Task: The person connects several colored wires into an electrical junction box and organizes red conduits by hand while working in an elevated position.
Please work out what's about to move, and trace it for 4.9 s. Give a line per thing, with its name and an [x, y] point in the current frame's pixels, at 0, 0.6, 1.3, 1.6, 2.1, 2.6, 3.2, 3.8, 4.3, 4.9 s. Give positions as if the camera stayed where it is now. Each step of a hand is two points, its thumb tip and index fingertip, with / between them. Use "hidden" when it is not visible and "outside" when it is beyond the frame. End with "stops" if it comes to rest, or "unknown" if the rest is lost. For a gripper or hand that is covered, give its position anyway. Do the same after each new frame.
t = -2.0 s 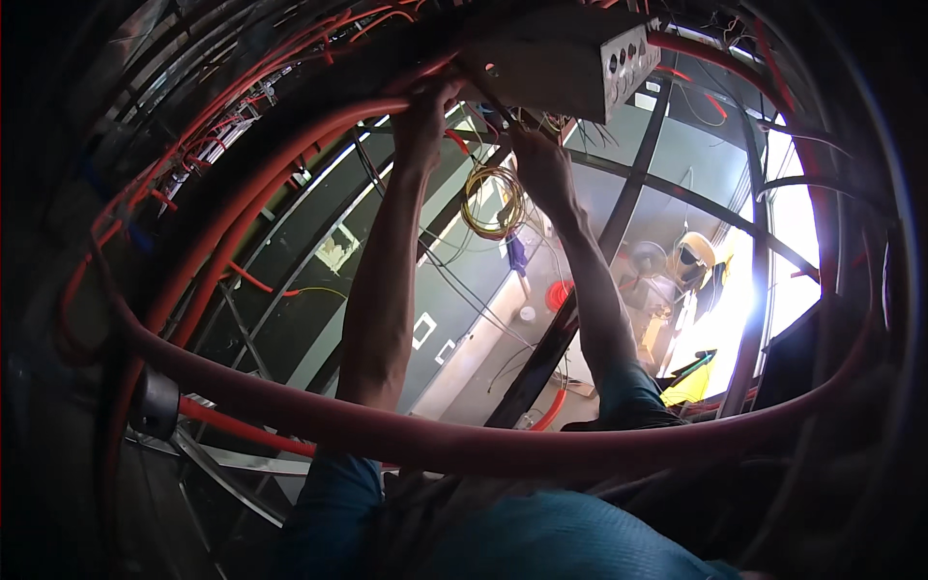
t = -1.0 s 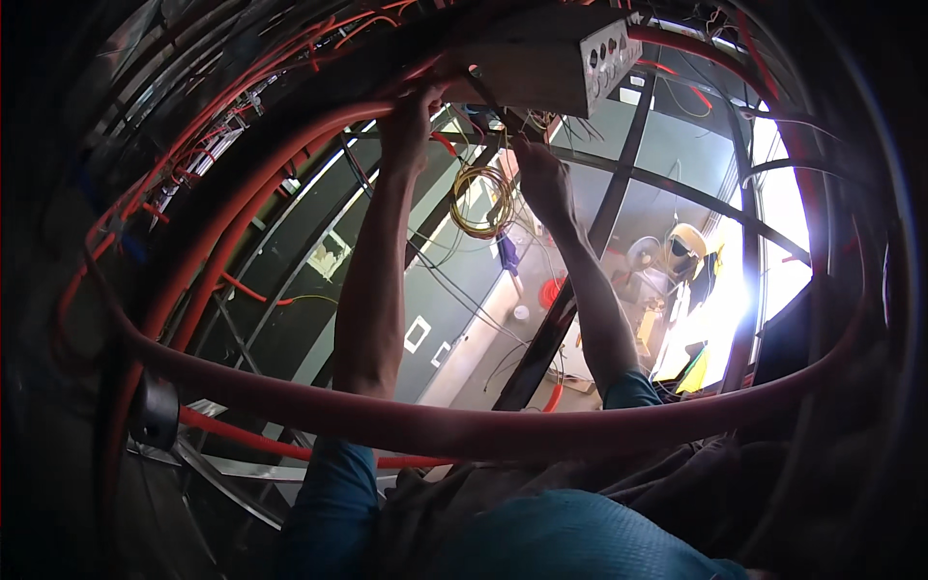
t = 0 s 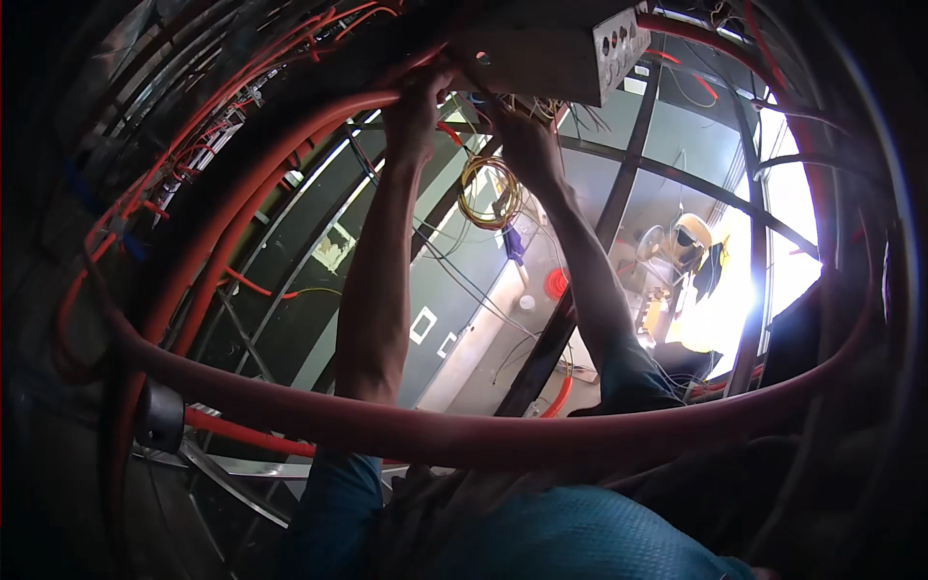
small hand saw with red handle: [480, 88] [484, 84] [521, 119] [516, 138] [507, 102] [498, 106] [489, 87] [484, 90] [474, 85] [517, 202]
long smooth red conduit: [262, 187] [270, 178] [274, 187] [267, 193] [268, 182] [274, 182] [271, 175] [268, 184] [263, 198] [266, 206]
left hand: [456, 72]/[456, 73] [452, 72]/[456, 67] [456, 63]/[457, 55] [461, 74]/[456, 70] [453, 70]/[451, 62] [448, 71]/[449, 63] [452, 70]/[450, 65] [455, 69]/[454, 60] [443, 77]/[448, 72] [456, 98]/[454, 91]
right hand: [506, 124]/[492, 94] [496, 101]/[489, 93] [527, 144]/[520, 133] [532, 173]/[530, 168] [520, 121]/[521, 132] [515, 134]/[505, 114] [506, 123]/[509, 126] [504, 115]/[497, 107] [490, 107]/[472, 73] [541, 238]/[528, 221]

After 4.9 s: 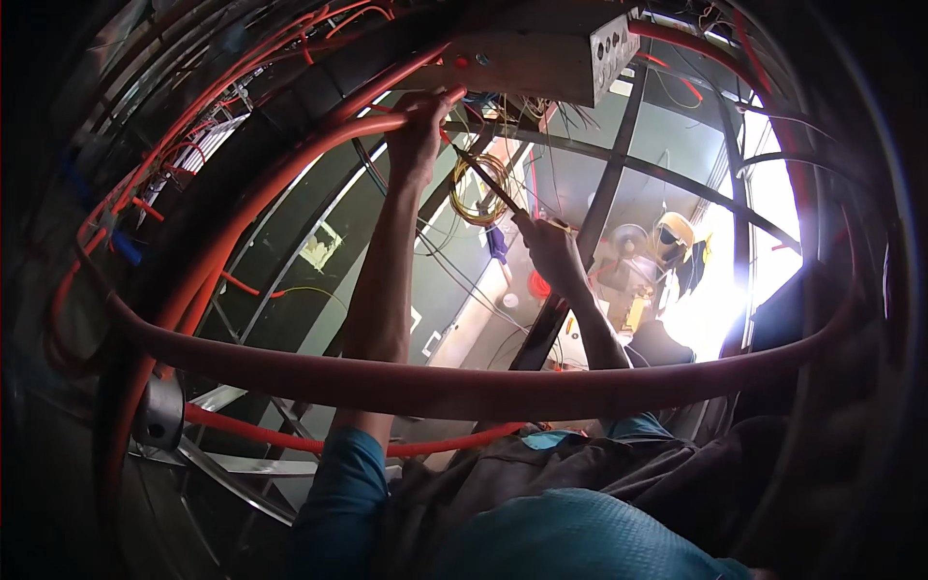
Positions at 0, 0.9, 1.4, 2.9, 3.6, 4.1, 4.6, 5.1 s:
small hand saw with red handle: [503, 197] [524, 262] [530, 266] hidden hidden [537, 116] [532, 203] [544, 239]
long smooth red conduit: [258, 203] [290, 159] [275, 173] [282, 163] [268, 179] [272, 179] [278, 177] [281, 183]
short red conduit piece: [454, 94] [459, 103] [467, 108] [479, 101] [494, 119] [504, 132] [511, 255] [518, 284]
left hand: [446, 97]/[444, 90] [456, 90]/[455, 78] [463, 85]/[464, 79] [454, 65]/[450, 55] [444, 71]/[436, 59] [442, 86]/[452, 74] [444, 82]/[458, 89] [446, 81]/[463, 94]
right hand: [527, 232]/[514, 216] [534, 283]/[529, 303] [538, 289]/[532, 309] [479, 73]/[475, 69] [484, 61]/[471, 49] [524, 112]/[513, 125] [520, 229]/[516, 243] [528, 263]/[520, 271]

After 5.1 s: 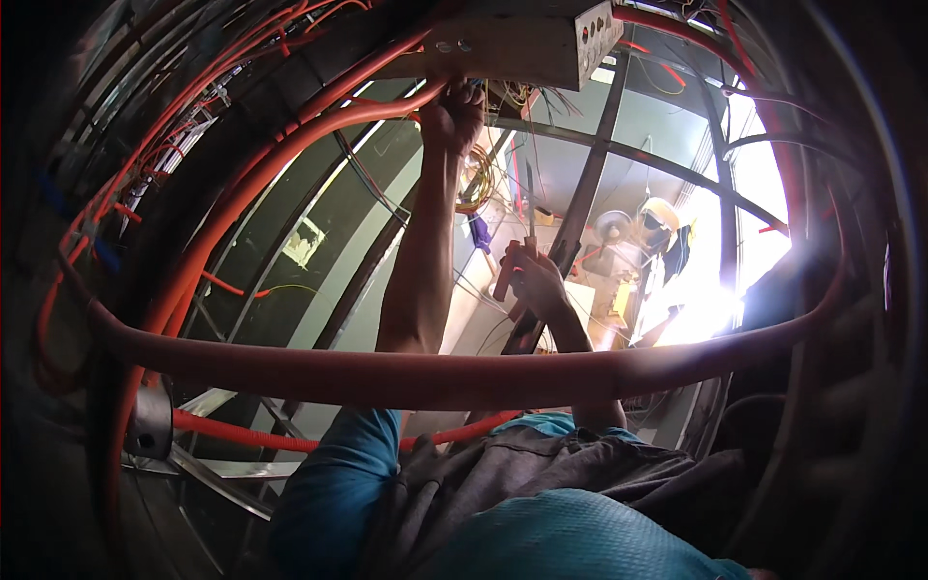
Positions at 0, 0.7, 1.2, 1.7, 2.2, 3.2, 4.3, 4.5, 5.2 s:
small hand saw with red handle: [531, 225] [499, 260] [519, 258] [505, 257] [510, 252] [482, 240] [514, 206] [484, 86] [452, 55]
long smooth red conduit: [264, 174] [229, 203] [229, 203] [229, 203] [231, 200] [206, 229] [235, 185] [226, 188] [233, 191]
short red conduit piece: [506, 271] [506, 298] [506, 313] [497, 307] [499, 309] [482, 324] [480, 263] [436, 151] [417, 107]
left hand: [430, 68]/[448, 81] [433, 194]/[436, 201] [438, 213]/[416, 215] [179, 349]/[140, 371] [174, 306]/[99, 334] [143, 326]/[119, 343] [161, 281]/[128, 319] [161, 284]/[128, 317] [158, 288]/[115, 313]
right hand: [516, 250]/[508, 257] [503, 300]/[504, 295] [513, 292]/[513, 289] [505, 283]/[508, 284] [504, 284]/[505, 285] [495, 305]/[487, 305] [493, 243]/[493, 238] [459, 132]/[460, 120] [434, 81]/[437, 71]

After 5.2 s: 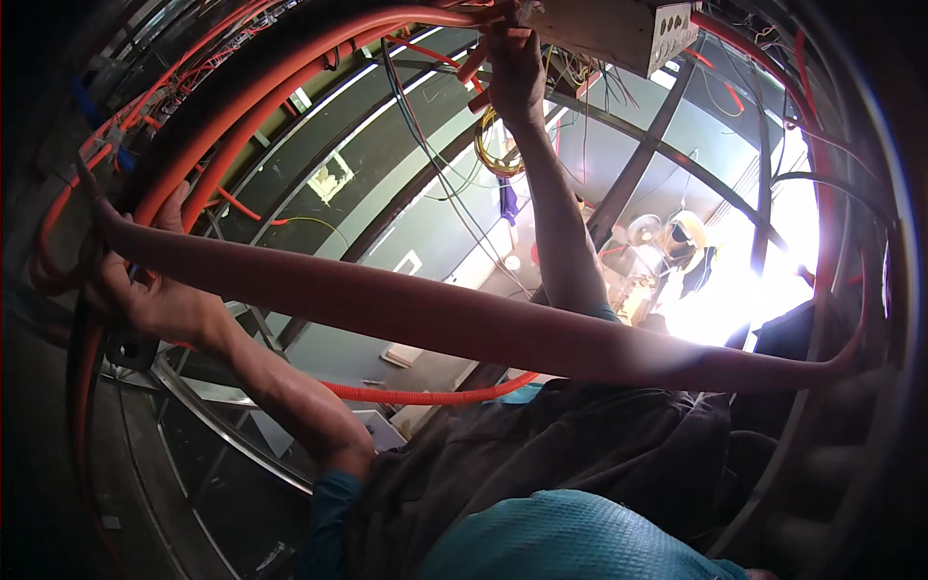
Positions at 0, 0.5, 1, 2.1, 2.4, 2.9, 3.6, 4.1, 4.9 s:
small hand saw with red handle: [522, 14] [524, 25] hidden [581, 232] [596, 237] [586, 242] [579, 257] [603, 268] hidden
long smooth red conduit: [268, 106] [266, 106] [183, 207] [309, 78] stops
short red conduit piece: [476, 58] [479, 67] [542, 247] [572, 261] [577, 262] hidden hidden hidden hidden
left hand: [170, 192]/[120, 213] [167, 201]/[119, 226] [175, 197]/[131, 226] [502, 297]/[488, 271] [528, 335]/[517, 294] [524, 359]/[519, 297] [518, 355]/[522, 316] [523, 357]/[524, 318] [520, 347]/[517, 309]
right hand: [498, 36]/[503, 28] [504, 49]/[510, 38] [541, 216]/[537, 209] [561, 256]/[572, 254] [562, 255]/[593, 255] [563, 261]/[573, 257] [566, 268]/[550, 264] stops

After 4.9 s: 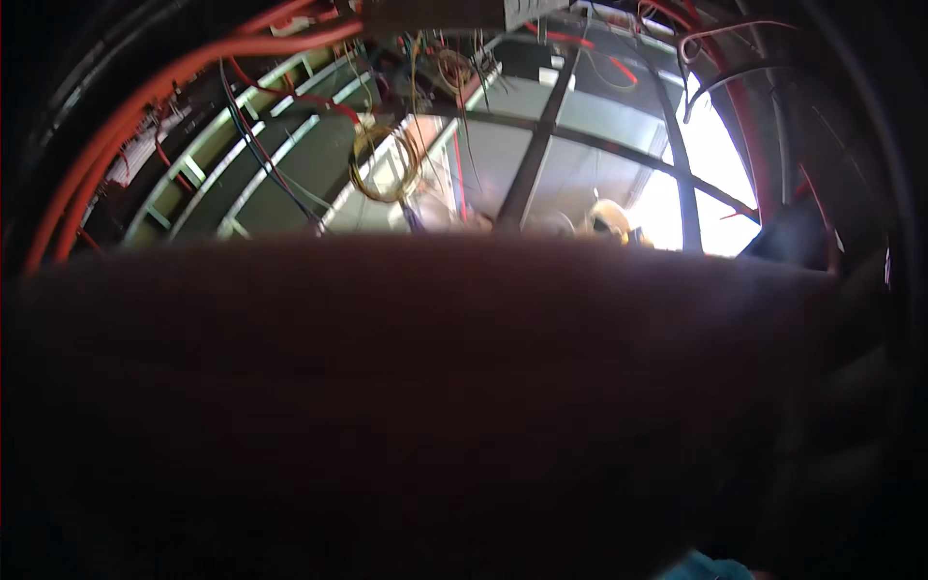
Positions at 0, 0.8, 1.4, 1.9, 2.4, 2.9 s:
left hand: [454, 383]/[437, 342] [444, 380]/[431, 339] [454, 392]/[446, 352] [532, 471]/[548, 438] [448, 435]/[424, 405] [421, 471]/[404, 447]

